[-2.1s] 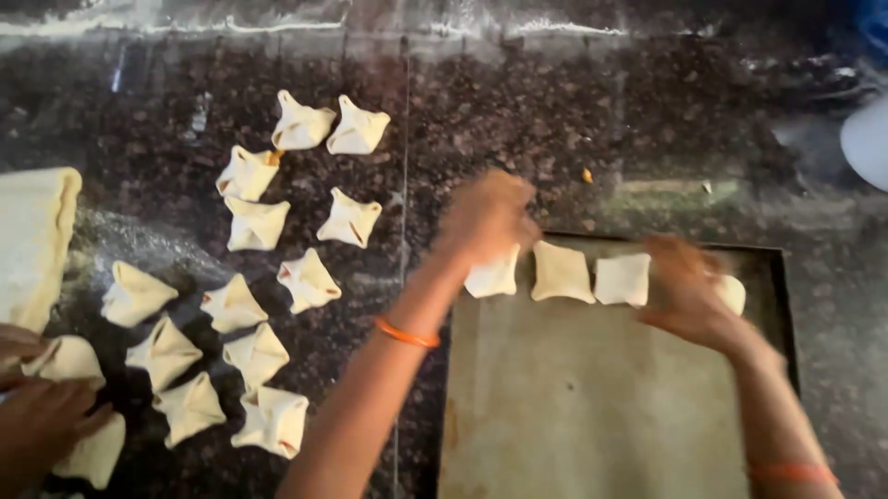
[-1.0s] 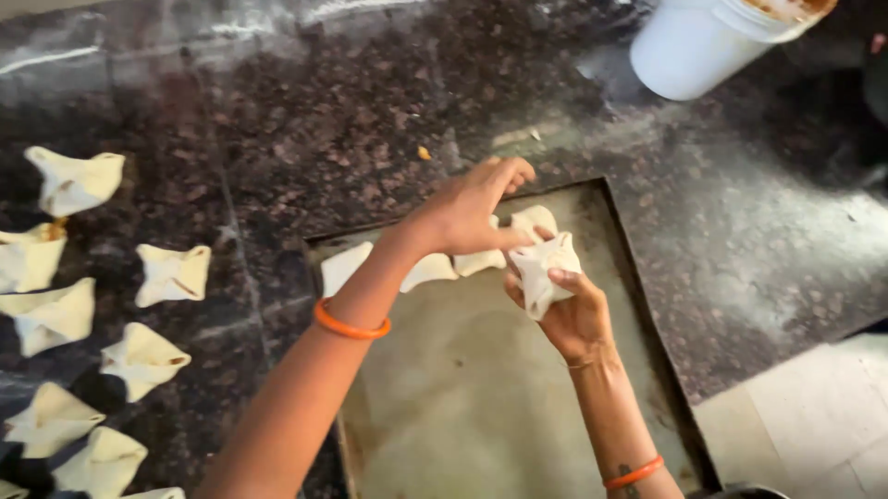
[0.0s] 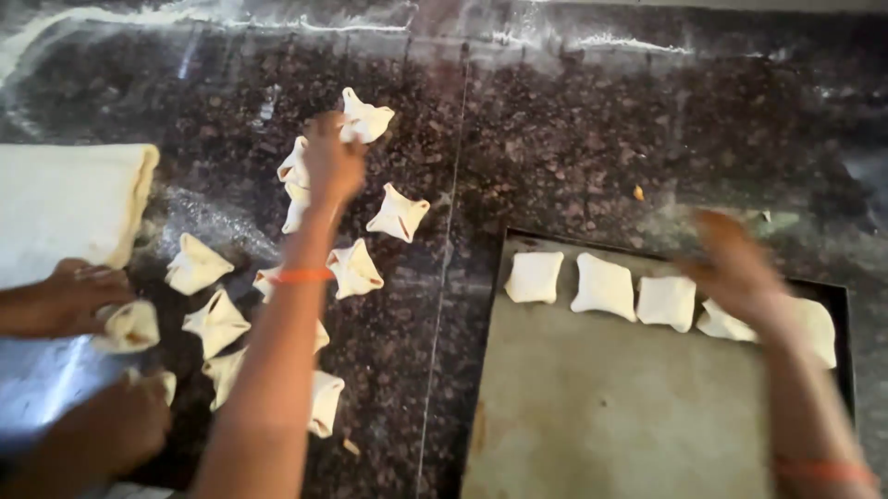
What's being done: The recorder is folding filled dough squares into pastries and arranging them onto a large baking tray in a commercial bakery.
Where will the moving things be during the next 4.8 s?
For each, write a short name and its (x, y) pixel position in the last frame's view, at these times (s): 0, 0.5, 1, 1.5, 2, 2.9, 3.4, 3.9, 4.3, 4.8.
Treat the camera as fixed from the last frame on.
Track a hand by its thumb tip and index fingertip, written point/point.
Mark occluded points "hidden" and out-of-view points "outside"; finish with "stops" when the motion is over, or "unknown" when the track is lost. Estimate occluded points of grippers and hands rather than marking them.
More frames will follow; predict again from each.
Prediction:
folded dough pastry: (364, 118) (377, 137) (602, 371) (588, 374) (577, 368) stops
folded dough pastry: (398, 213) (396, 248) (721, 464) (649, 374) (668, 371) (668, 371) (702, 365) (672, 378) stops
folded dough pastry: (271, 284) (271, 284) (271, 284) (271, 284) (327, 302) (740, 360) (754, 370) (732, 387) stops
folded dough pastry: (355, 269) (355, 269) (355, 269) (355, 269) (378, 292) (800, 371) (811, 392) stops
folded dough pastry: (296, 164) (296, 164) (296, 164) (296, 164) (296, 164) (296, 164) (296, 164) (296, 164) (317, 177) (887, 488)
folded dough pastry: (296, 211) (296, 211) (296, 211) (296, 211) (296, 211) (296, 211) (296, 211) (352, 210) (356, 241) (447, 427)
left hand: (369, 136)/(351, 118) (383, 141)/(358, 108) (619, 384)/(619, 334) (568, 409)/(584, 337) (323, 319)/(325, 280) (714, 396)/(756, 335) (687, 383)/(699, 331) (348, 208)/(325, 197) (356, 258)/(331, 229) (451, 457)/(459, 395)
right hand: (670, 277)/(678, 222) (394, 268)/(401, 217) (732, 463)/(701, 408) (633, 394)/(631, 339) (375, 318)/(397, 284) (813, 416)/(815, 347) (721, 388)/(725, 328) (376, 171)/(384, 140) (306, 190)/(316, 169) outside/(862, 426)

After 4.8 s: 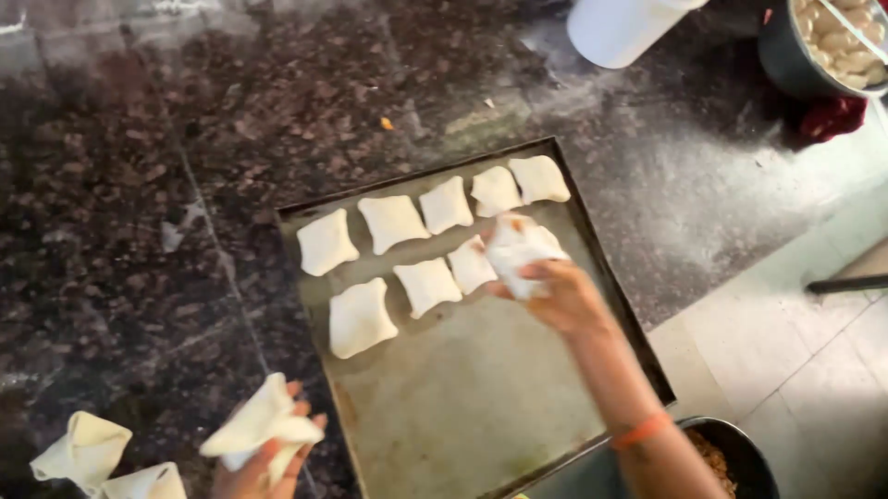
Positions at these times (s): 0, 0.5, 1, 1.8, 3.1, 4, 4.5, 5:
folded dough pastry: (472, 265) (472, 265) (453, 233) (509, 206) stops
folded dough pastry: (520, 220) (520, 220) (511, 219) (553, 202) stops
folded dough pastry: (524, 254) (629, 235) (535, 205) (595, 184) stops
folded dough pastry: (264, 427) (442, 359) (442, 359) (412, 388) (443, 320) stops
folded dough pastry: outside outside outside outside (547, 288) (480, 307) stops
folded dough pastry: (83, 449) (83, 449) (83, 449) (83, 449) (584, 260) (543, 265) (543, 265) (535, 286)
folded dough pastry: (146, 485) (146, 485) (146, 485) (146, 485) (146, 485) (279, 460) (651, 256) (626, 287)
folded dough pastry: outside outside outside outside outside outside (324, 473) (445, 435)
left hand: (281, 448)/(271, 392) (528, 278)/(522, 221) (505, 245)/(495, 198) outside (575, 312)/(534, 263) outside (330, 496)/(312, 463) (461, 439)/(426, 403)
right hand: (525, 270)/(503, 224) (635, 242)/(639, 199) (548, 221)/(532, 177) (413, 411)/(368, 362) (591, 282)/(566, 244) (294, 477)/(267, 425) (646, 275)/(636, 237) (545, 325)/(520, 262)

